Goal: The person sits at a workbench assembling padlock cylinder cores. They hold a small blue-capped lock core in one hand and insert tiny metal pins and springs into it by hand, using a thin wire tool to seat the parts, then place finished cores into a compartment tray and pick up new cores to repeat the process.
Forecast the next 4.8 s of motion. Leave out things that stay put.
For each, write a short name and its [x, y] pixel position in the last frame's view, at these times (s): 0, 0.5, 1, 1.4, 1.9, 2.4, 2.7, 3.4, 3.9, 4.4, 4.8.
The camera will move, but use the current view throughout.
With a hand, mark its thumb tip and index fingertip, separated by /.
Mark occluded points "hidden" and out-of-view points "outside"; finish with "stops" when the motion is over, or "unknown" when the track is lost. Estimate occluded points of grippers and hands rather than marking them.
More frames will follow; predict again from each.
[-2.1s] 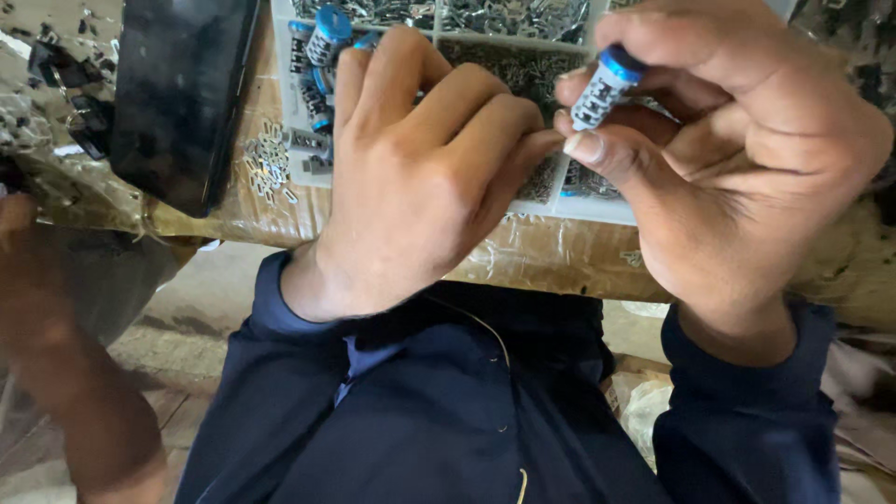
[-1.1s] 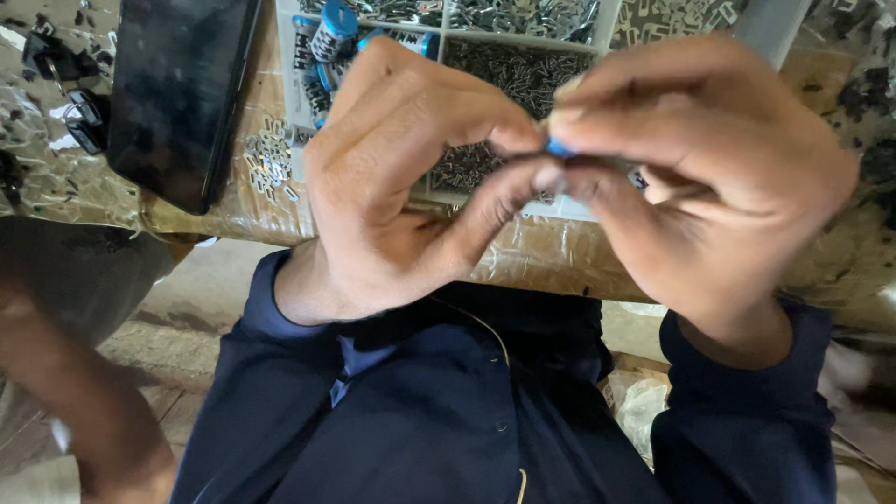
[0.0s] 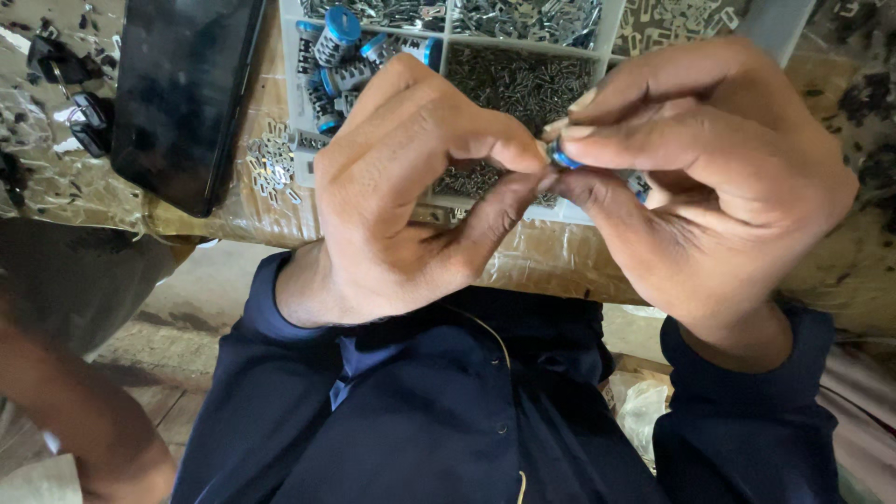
blue-capped grey lock core: [561, 154] [609, 112] [592, 126] [577, 143] [623, 107] [599, 103] [709, 58] [630, 361] [680, 336] [864, 404] [755, 316]
black-headed keys on a ring: hidden hidden hidden hidden hidden hidden hidden hidden [514, 379] [731, 313] [680, 286]
left hand: [534, 174]/[516, 153] [528, 142]/[543, 108] [532, 152]/[527, 134] [539, 165]/[518, 146] [524, 131]/[538, 101] [509, 135]/[513, 112] [499, 122]/[510, 110] unknown
right hand: [577, 162]/[596, 128] [592, 139]/[652, 72] [591, 151]/[637, 86] [580, 157]/[613, 103] [597, 127]/[654, 51] [586, 127]/[641, 62] [632, 96]/[760, 10] [609, 369]/[649, 356] [656, 347]/[702, 330] [812, 396]/outside [710, 327]/[792, 312]

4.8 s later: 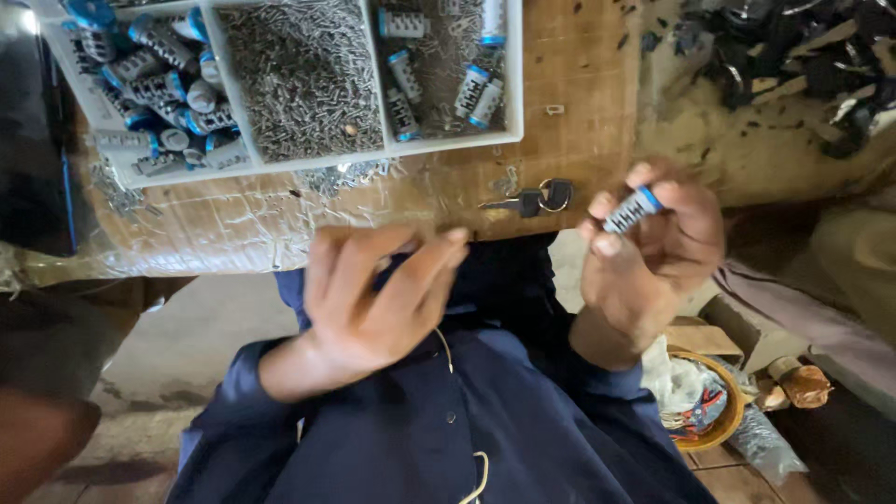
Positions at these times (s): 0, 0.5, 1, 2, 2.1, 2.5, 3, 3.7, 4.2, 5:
blue-capped grey lock core: [631, 211] [523, 304] [472, 307] [463, 286] [450, 286] [435, 279] [405, 288] [409, 306] [432, 286] [452, 288]
left hand: [445, 241]/[451, 225] [374, 276]/[382, 254] [397, 255]/[386, 215] [379, 279]/[383, 249] [362, 276]/[352, 264] [384, 317]/[382, 293] [262, 244]/[181, 201] [270, 282]/[272, 288] [345, 302]/[337, 299] [386, 257]/[370, 219]
right hand: [599, 236]/[659, 197] [506, 329]/[534, 292] [462, 329]/[480, 285] [453, 312]/[469, 264] [443, 309]/[455, 260] [441, 310]/[441, 269] [408, 311]/[395, 263] [420, 326]/[412, 289] [426, 313]/[430, 267] [444, 312]/[449, 268]

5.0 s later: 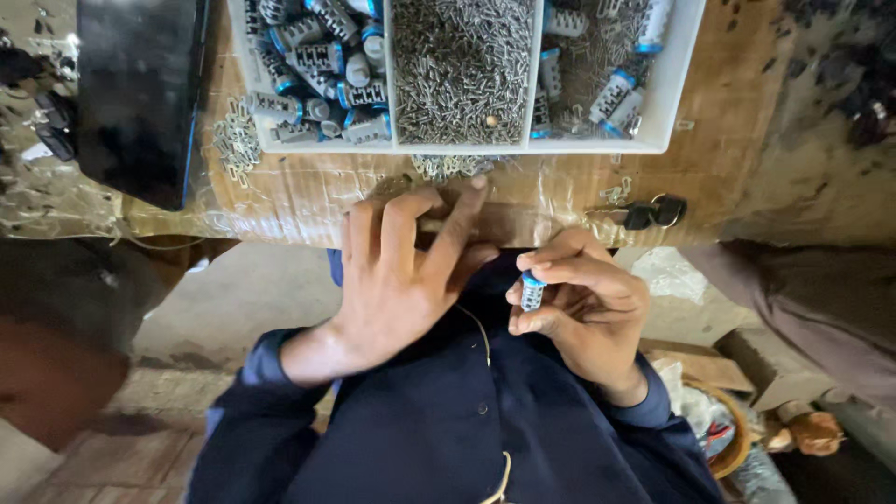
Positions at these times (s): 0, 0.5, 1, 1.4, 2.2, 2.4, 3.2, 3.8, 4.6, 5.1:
blue-capped grey lock core: [532, 291] [505, 282] [474, 292] [479, 297] [487, 298] [472, 347] [453, 322] [482, 311] [523, 299] [507, 290]
left hand: [471, 252]/[470, 213] [477, 297]/[479, 288] [423, 318]/[437, 297] [438, 336]/[445, 319] [462, 324]/[464, 312] [447, 359]/[449, 344] [418, 329]/[391, 287] [313, 258]/[309, 216] [492, 299]/[495, 291] [473, 313]/[487, 301]
right hand: [517, 314]/[534, 271] [495, 310]/[509, 264] [472, 315]/[470, 272] [479, 326]/[478, 278] [486, 331]/[491, 287] [480, 363]/[469, 322] [463, 350]/[453, 304] [473, 337]/[474, 290] [518, 324]/[530, 279] [505, 317]/[509, 278]

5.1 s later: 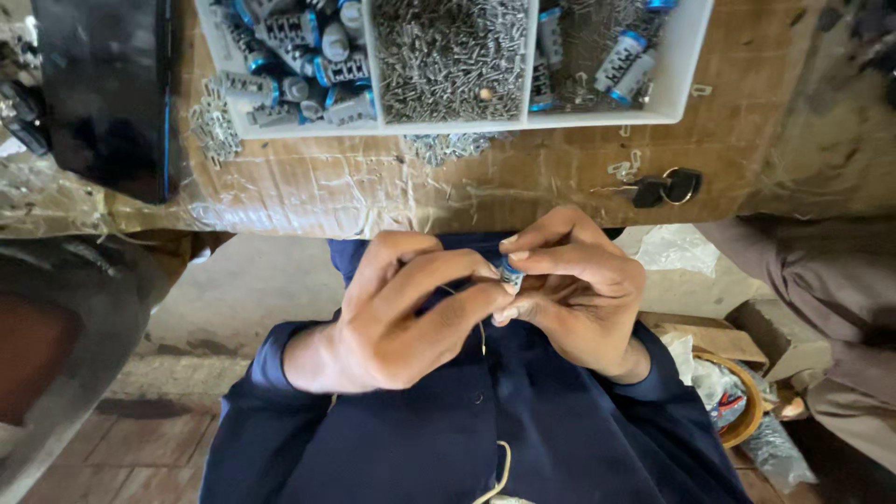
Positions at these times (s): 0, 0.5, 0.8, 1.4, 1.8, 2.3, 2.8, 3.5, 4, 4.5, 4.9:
blue-capped grey lock core: [510, 274] [619, 294] [588, 289] [524, 271] [482, 313] [489, 291] [499, 274] [492, 272] [734, 273] [504, 220] [435, 237]
black-headed keys on a ring: [659, 188] [659, 188] [659, 188] [659, 188] [659, 188] [659, 188] [659, 188] [659, 188] [675, 182] [380, 228] [307, 273]
left hand: [473, 299]/[487, 288] [589, 234]/[618, 169] [487, 281]/[516, 254] [472, 283]/[471, 276] [460, 334]/[458, 291] [330, 208]/[262, 156] [349, 232]/[320, 199] [466, 304]/[482, 291] [606, 232]/[660, 183] [425, 230]/[413, 194] [359, 258]/[352, 236]
right hand: [507, 302]/[511, 261] [595, 317]/[632, 274] [571, 309]/[599, 271] [515, 295]/[530, 249] [489, 335]/[482, 286] [487, 311]/[487, 266] [495, 301]/[499, 254] [489, 301]/[495, 257] [736, 292]/[754, 256] [524, 230]/[515, 195] [447, 231]/[428, 206]

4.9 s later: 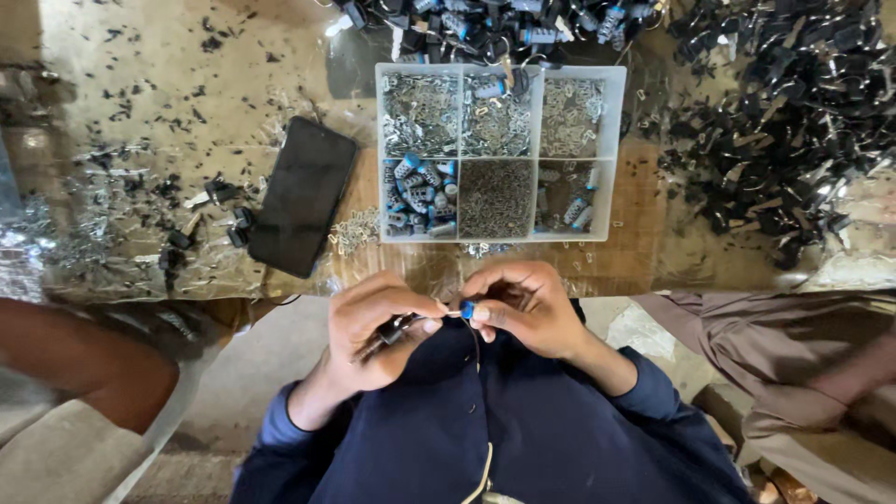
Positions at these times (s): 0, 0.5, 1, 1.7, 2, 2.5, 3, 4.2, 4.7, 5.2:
blue-capped grey lock core: [469, 309] [543, 335] [480, 109] hidden hidden hidden hidden hidden hidden hidden
black-headed keys on a ring: [407, 325] [508, 372] [486, 166] hidden hidden hidden hidden hidden hidden hidden
blue-capped grey lock core: hidden hidden [558, 219] [568, 202] [549, 201] [538, 210] [532, 217] [527, 217] stops
left hand: [431, 319]/[435, 304] [512, 362]/[554, 347] [417, 202]/[397, 171] [497, 213]/[505, 189] [504, 209]/[501, 201] [509, 224]/[515, 210] [516, 219]/[517, 210] [508, 222]/[509, 209] [506, 225]/[495, 215] [511, 233]/[492, 216]
right hand: [477, 306]/[465, 290] [543, 341]/[534, 316] [559, 216]/[562, 197] [576, 200]/[567, 181] [564, 199]/[559, 179] [524, 231]/[546, 192] [526, 232]/[541, 205] [520, 234]/[540, 203] [520, 238]/[539, 200] [521, 235]/[538, 209]

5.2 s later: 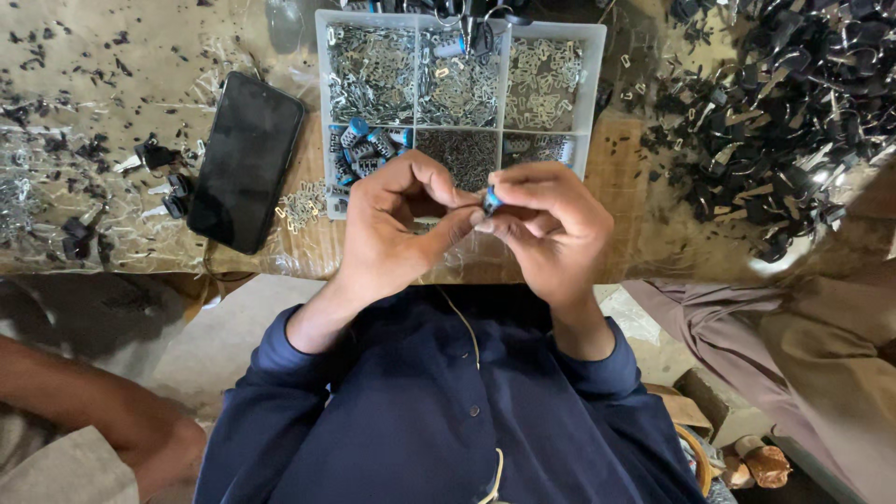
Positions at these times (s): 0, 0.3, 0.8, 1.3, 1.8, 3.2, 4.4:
blue-capped grey lock core: [490, 200] [497, 169] [492, 184] [483, 180] [493, 171] [490, 175] [487, 185]
left hand: [475, 212]/[453, 192] [456, 171]/[460, 156] [472, 178]/[454, 164] [475, 190]/[454, 171] [454, 171]/[462, 156] [462, 182]/[464, 168] [469, 186]/[467, 179]
right hand: [486, 214]/[503, 185] [493, 188]/[512, 147] [486, 204]/[507, 167] [477, 205]/[492, 171] [489, 191]/[504, 150] [488, 195]/[505, 155] [482, 202]/[498, 166]

